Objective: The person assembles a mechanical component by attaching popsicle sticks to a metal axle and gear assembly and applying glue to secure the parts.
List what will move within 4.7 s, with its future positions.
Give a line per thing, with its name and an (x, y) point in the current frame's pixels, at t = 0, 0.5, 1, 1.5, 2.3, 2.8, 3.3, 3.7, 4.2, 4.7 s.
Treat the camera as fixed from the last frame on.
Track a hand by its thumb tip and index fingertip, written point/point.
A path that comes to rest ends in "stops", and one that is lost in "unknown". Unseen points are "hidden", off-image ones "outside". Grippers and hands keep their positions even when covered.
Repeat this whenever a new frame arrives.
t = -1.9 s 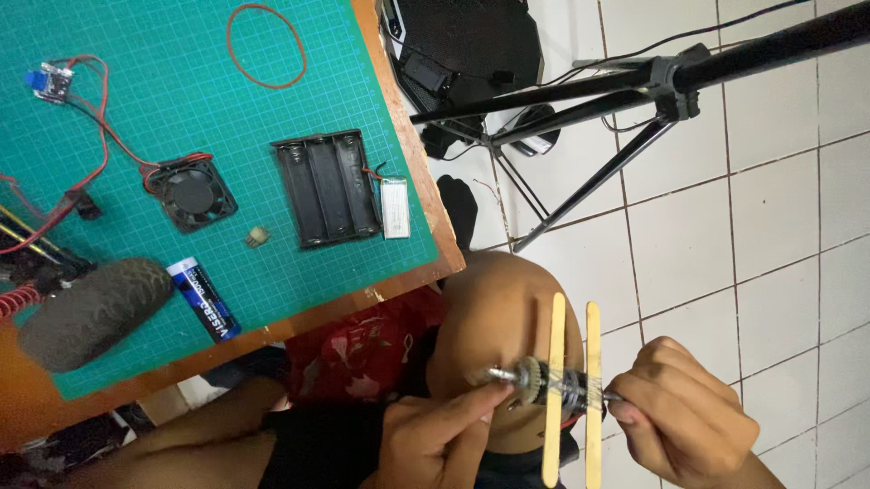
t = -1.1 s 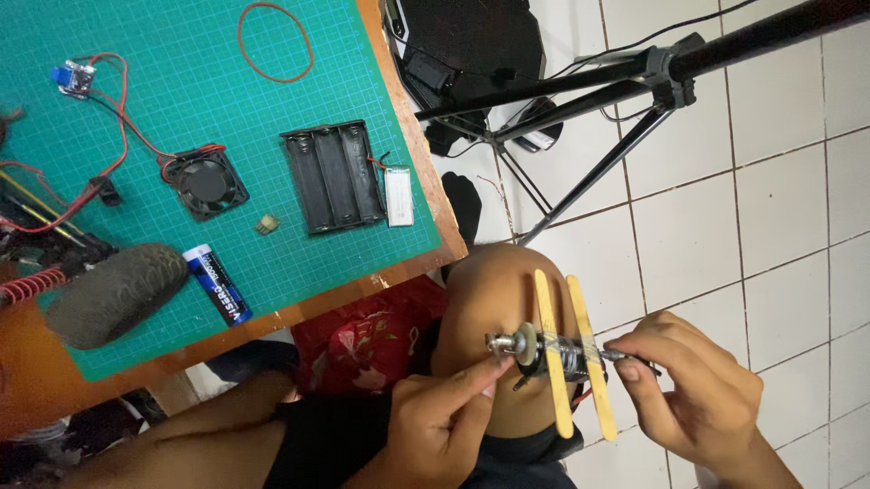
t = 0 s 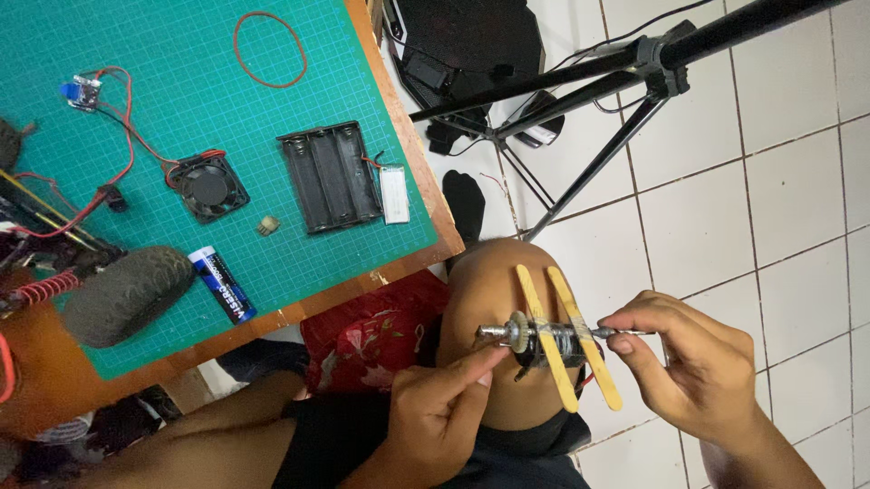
left hand: (484, 372)/(500, 345) (488, 371)/(505, 341) (491, 408)/(420, 328) (539, 362)/(523, 321) (544, 364)/(523, 322) (547, 371)/(528, 320) (545, 371)/(536, 329) (548, 365)/(529, 324) (549, 366)/(529, 323) (545, 359)/(531, 327)

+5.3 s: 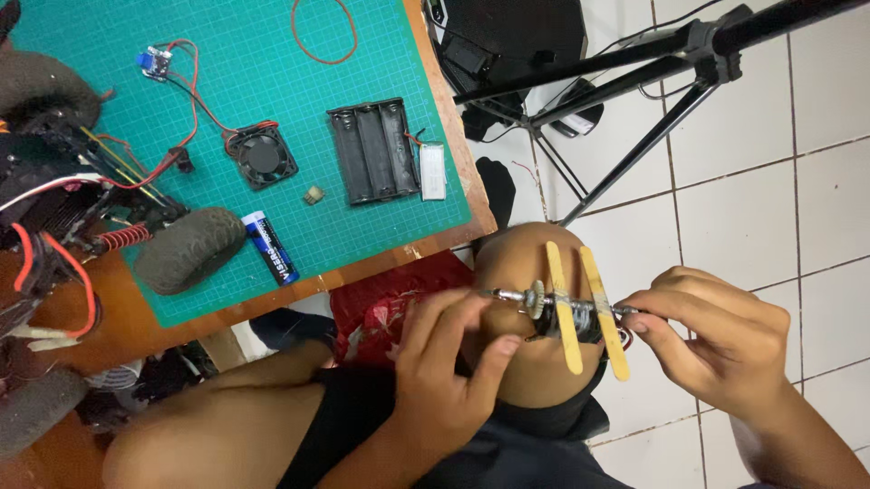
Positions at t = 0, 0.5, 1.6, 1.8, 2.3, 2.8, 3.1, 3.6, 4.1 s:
motor, gear and axle assembly with two popsicle sticks: (576, 314) (579, 309) (581, 298) (578, 296) (577, 300) (569, 297) (571, 292) (571, 294) (573, 299)
left hand: (509, 334)/(485, 293) (504, 347)/(487, 313) (480, 330)/(492, 326) (466, 290)/(476, 297) (503, 370)/(514, 368) (463, 353)/(479, 358) (515, 381)/(525, 359) (490, 361)/(509, 354) (490, 362)/(511, 359)
right hand: (630, 307)/(634, 298) (632, 307)/(638, 296) (629, 306)/(629, 298) (628, 304)/(629, 292) (627, 304)/(628, 294) (625, 305)/(625, 292) (623, 308)/(628, 296) (626, 302)/(617, 294) (628, 311)/(631, 293)

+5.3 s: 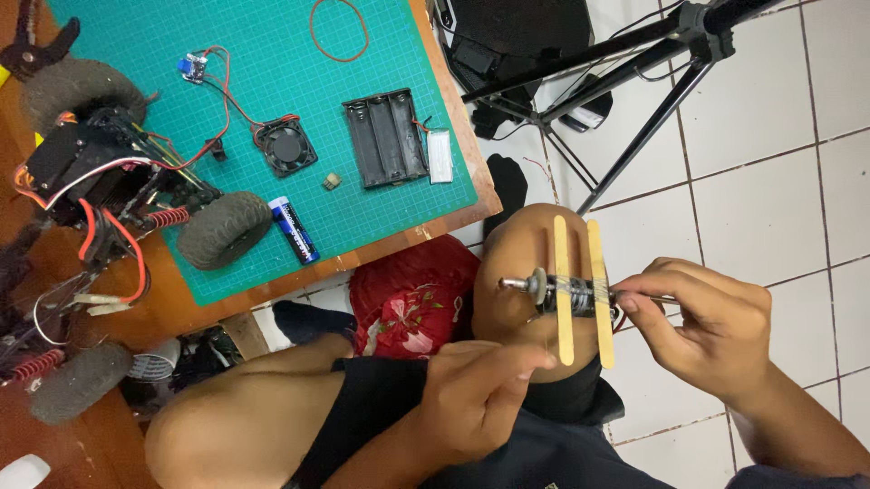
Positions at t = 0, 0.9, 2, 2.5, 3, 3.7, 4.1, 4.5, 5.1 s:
left hand: (526, 364)/(540, 360) (504, 330)/(519, 327) (507, 333)/(521, 329) (512, 338)/(525, 333) (509, 331)/(520, 327) (503, 325)/(516, 324) (502, 324)/(515, 320) (497, 324)/(507, 317) (545, 308)/(549, 266)
right hand: (618, 288)/(620, 281) (632, 274)/(631, 288) (629, 284)/(627, 294) (629, 279)/(639, 308) (628, 281)/(633, 272) (619, 296)/(620, 291) (619, 292)/(625, 313) (620, 291)/(629, 312) (627, 293)/(629, 314)

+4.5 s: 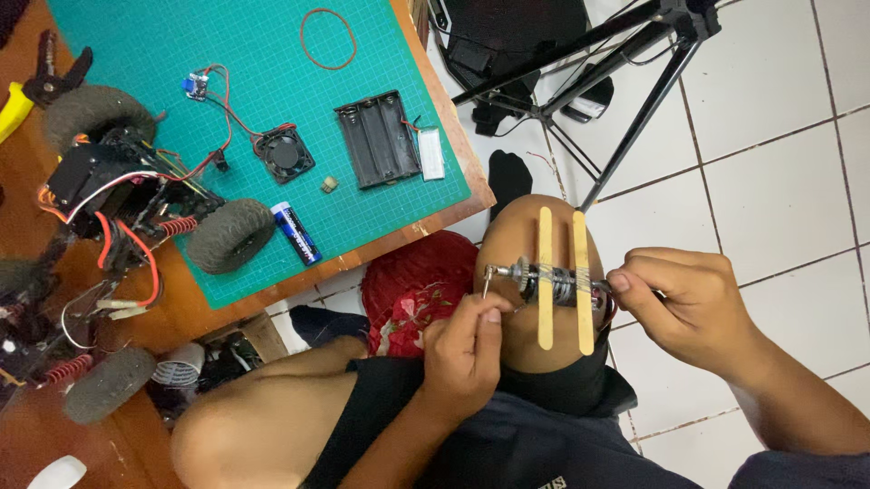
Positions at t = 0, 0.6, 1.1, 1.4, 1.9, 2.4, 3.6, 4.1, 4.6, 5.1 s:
left hand: (492, 310)/(502, 303) (526, 292)/(525, 250) (526, 289)/(533, 258) (529, 289)/(531, 251) (532, 286)/(533, 251) (534, 283)/(534, 257) (540, 288)/(533, 266) (539, 286)/(531, 268) (537, 288)/(529, 271) (540, 288)/(516, 288)
right hand: (613, 274)/(623, 295) (618, 276)/(622, 297) (617, 288)/(629, 306) (615, 291)/(630, 305) (615, 290)/(628, 302) (610, 293)/(620, 297) (613, 302)/(621, 300) (606, 307)/(617, 297) (606, 307)/(622, 301) (600, 313)/(622, 300)

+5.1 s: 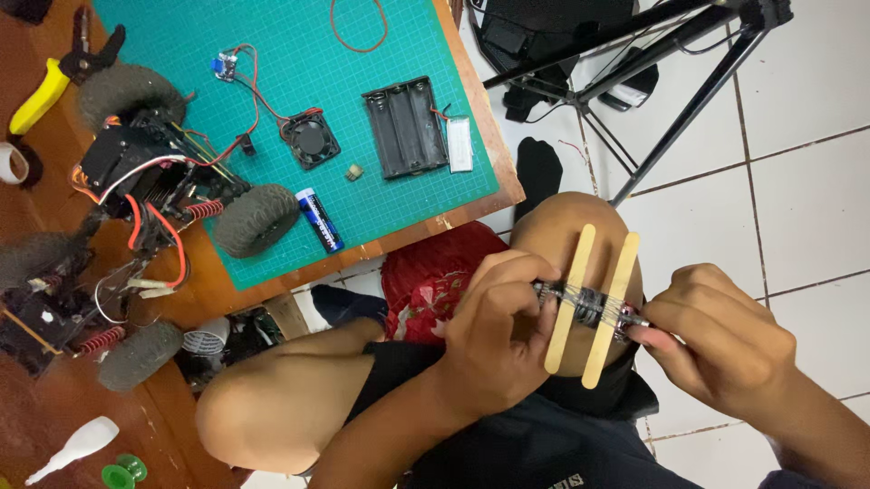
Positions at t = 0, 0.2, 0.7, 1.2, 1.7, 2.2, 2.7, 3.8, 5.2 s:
motor, gear and axle assembly with two popsicle sticks: (589, 304) (587, 307) (587, 306) (586, 307) (586, 303) (595, 292) (597, 290) (596, 284) (599, 279)
left hand: (561, 296)/(536, 295) (563, 298)/(537, 304) (557, 300)/(538, 307) (554, 313)/(540, 308) (546, 319)/(501, 268) (530, 305)/(502, 282) (519, 307)/(510, 302) (533, 311)/(542, 282) (531, 305)/(545, 281)
right hand: (623, 325)/(648, 313) (621, 326)/(645, 313) (623, 324)/(648, 313) (620, 321)/(646, 311) (630, 309)/(651, 313) (651, 290)/(656, 308) (649, 293)/(656, 284) (651, 283)/(655, 287) (654, 299)/(667, 266)

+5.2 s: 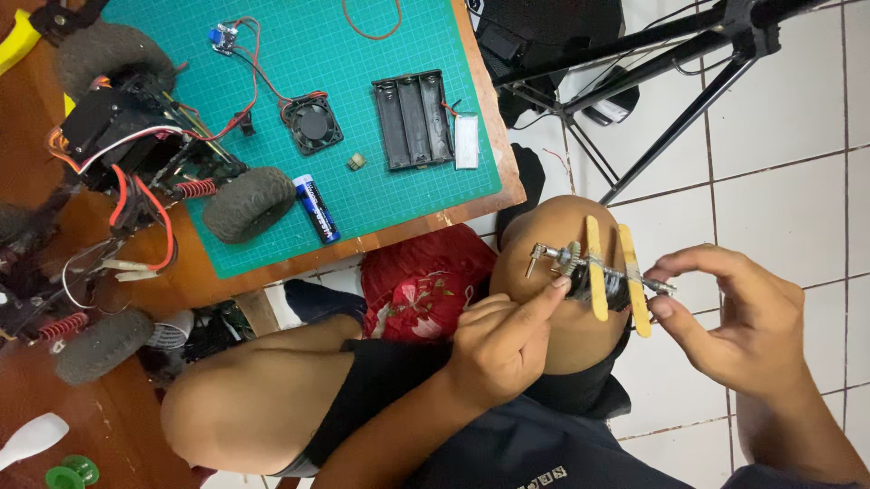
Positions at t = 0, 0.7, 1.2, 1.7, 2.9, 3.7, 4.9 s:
right hand: (657, 298)/(670, 267) (661, 273)/(657, 277) (654, 288)/(668, 273) (660, 281)/(655, 298) (659, 280)/(660, 289) (653, 289)/(675, 271) (655, 293)/(670, 274)

